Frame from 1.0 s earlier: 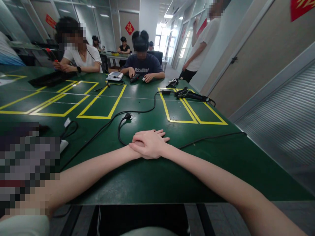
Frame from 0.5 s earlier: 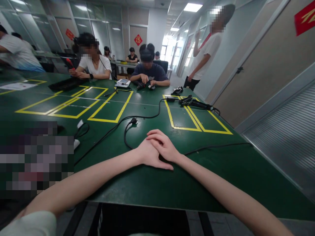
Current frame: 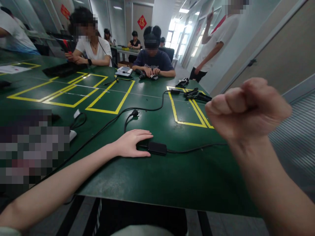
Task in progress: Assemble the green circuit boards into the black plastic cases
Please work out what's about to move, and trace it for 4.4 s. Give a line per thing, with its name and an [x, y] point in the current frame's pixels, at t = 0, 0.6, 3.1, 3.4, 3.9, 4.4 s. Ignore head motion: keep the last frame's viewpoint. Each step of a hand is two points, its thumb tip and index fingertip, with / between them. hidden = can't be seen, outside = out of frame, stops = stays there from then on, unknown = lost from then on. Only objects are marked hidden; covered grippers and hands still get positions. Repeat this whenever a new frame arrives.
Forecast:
black plastic case cover: [157, 147] [157, 148] hidden [224, 125] stops
left hand: [149, 157]/[153, 138] [151, 156]/[153, 146] [145, 140]/[151, 128] stops
right hand: [222, 92]/[237, 113] [151, 153]/[159, 155] unknown

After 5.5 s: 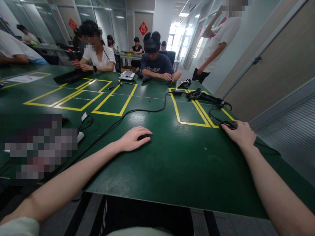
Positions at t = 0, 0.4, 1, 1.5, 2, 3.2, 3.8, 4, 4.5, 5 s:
green circuit board with attached cord: hidden [210, 128] [160, 154] [158, 146] [156, 146] [156, 140] [156, 135] [157, 135] [157, 136] [156, 143]
black plastic case base: hidden hidden [163, 159] [164, 160] [161, 159] [154, 162] [155, 145] stops
black plastic case cover: [226, 127] [207, 127] [155, 147] [159, 133] [154, 132] [156, 126] stops
left hand: [150, 139]/[153, 136] [150, 139]/[153, 137] [158, 163]/[157, 150] [156, 163]/[160, 136] [147, 143]/[148, 139] [147, 138]/[144, 136] [148, 133]/[146, 135] [144, 134]/[146, 134] [145, 133]/[146, 134] [141, 139]/[141, 141]

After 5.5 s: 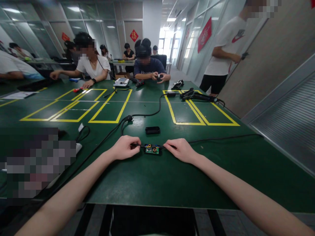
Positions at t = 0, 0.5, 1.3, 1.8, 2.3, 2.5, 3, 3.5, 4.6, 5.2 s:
black plastic case cover: [153, 130] [153, 130] [153, 130] [153, 130] [153, 130] [153, 130] [152, 130] [154, 134] [155, 141] [154, 143]
left hand: [138, 148]/[138, 149] [141, 146]/[140, 148] [144, 146]/[145, 146] [144, 145]/[146, 146] [146, 143]/[149, 134] [147, 144]/[150, 134] [146, 145]/[149, 139] [146, 151]/[148, 133] [146, 155]/[152, 138] [147, 156]/[152, 143]
right hand: [163, 144]/[167, 152] [164, 144]/[165, 149] [160, 143]/[166, 150] [161, 145]/[161, 148] [161, 143]/[160, 144] [162, 144]/[159, 144] [163, 145]/[154, 136] [163, 145]/[155, 142] [164, 142]/[160, 140] [164, 146]/[164, 149]

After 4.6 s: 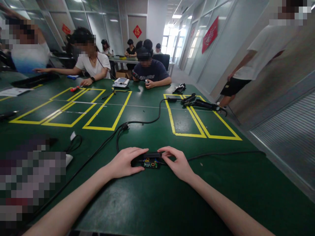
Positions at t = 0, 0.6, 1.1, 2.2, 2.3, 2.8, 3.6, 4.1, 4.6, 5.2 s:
black plastic case cover: [152, 155] [151, 159] [151, 162] [152, 161] [152, 161] [152, 162] [155, 162] [154, 163] stops
left hand: [142, 168]/[149, 150] [142, 170]/[148, 156] [143, 169]/[147, 160] [144, 169]/[150, 160] [144, 169]/[150, 161] [145, 169]/[148, 164] [151, 168]/[152, 164] [154, 169]/[155, 160] [154, 171]/[155, 159] [154, 169]/[150, 161]
right hand: [162, 156]/[157, 153] [162, 162]/[161, 165] [161, 164]/[156, 162] [161, 169]/[158, 165] [161, 169]/[158, 165] [159, 169]/[158, 168] [157, 168]/[153, 165] [156, 166]/[152, 159] [157, 168]/[151, 160] [155, 169]/[152, 161]

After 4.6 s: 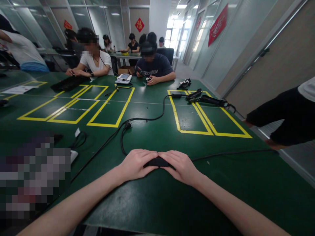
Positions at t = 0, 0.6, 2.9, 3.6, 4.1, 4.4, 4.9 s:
green circuit board with attached cord: hidden hidden hidden [231, 133] [243, 132] [217, 145] [156, 175]
black plastic case base: [158, 165] [157, 164] hidden [237, 135] [232, 136] [209, 151] [150, 191]
black plastic case cover: [158, 161] [157, 159] hidden [226, 131] [227, 131] [206, 140] [157, 162]
left hand: [158, 168]/[160, 156] [159, 167]/[154, 158] [152, 165]/[159, 159] [152, 166]/[159, 159] [152, 165]/[159, 159] [151, 165]/[159, 159] [157, 183]/[156, 168]

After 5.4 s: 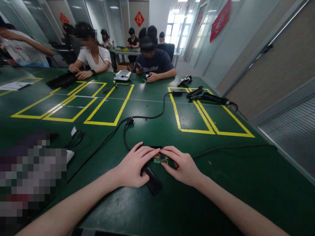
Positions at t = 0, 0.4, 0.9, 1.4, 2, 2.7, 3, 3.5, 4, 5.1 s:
green circuit board with attached cord: [160, 159] [159, 158] [160, 161] [160, 161] [160, 160] [160, 152] [160, 152] [161, 151] [160, 153] [160, 148]
black plastic case base: [152, 181] [154, 181] [153, 180] [153, 176] [157, 173] [155, 169] [155, 168] [160, 167] [160, 166] [159, 164]
black plastic case cover: [157, 149] [156, 147] [155, 142] [160, 142] [162, 144] [161, 139] stops
left hand: [145, 174]/[162, 151] [156, 183]/[161, 149] [151, 162]/[160, 149] [146, 159]/[155, 166] [148, 162]/[155, 162] [150, 158]/[155, 153] [148, 157]/[155, 153] [148, 162]/[156, 153] [143, 152]/[147, 150] [144, 145]/[146, 146]
right hand: [164, 162]/[158, 154] [164, 161]/[157, 156] [161, 176]/[154, 155] [161, 172]/[157, 152] [165, 168]/[157, 148] [161, 162]/[158, 140] [162, 159]/[159, 137] [169, 160]/[160, 143] [169, 173]/[167, 164] [174, 150]/[171, 149]

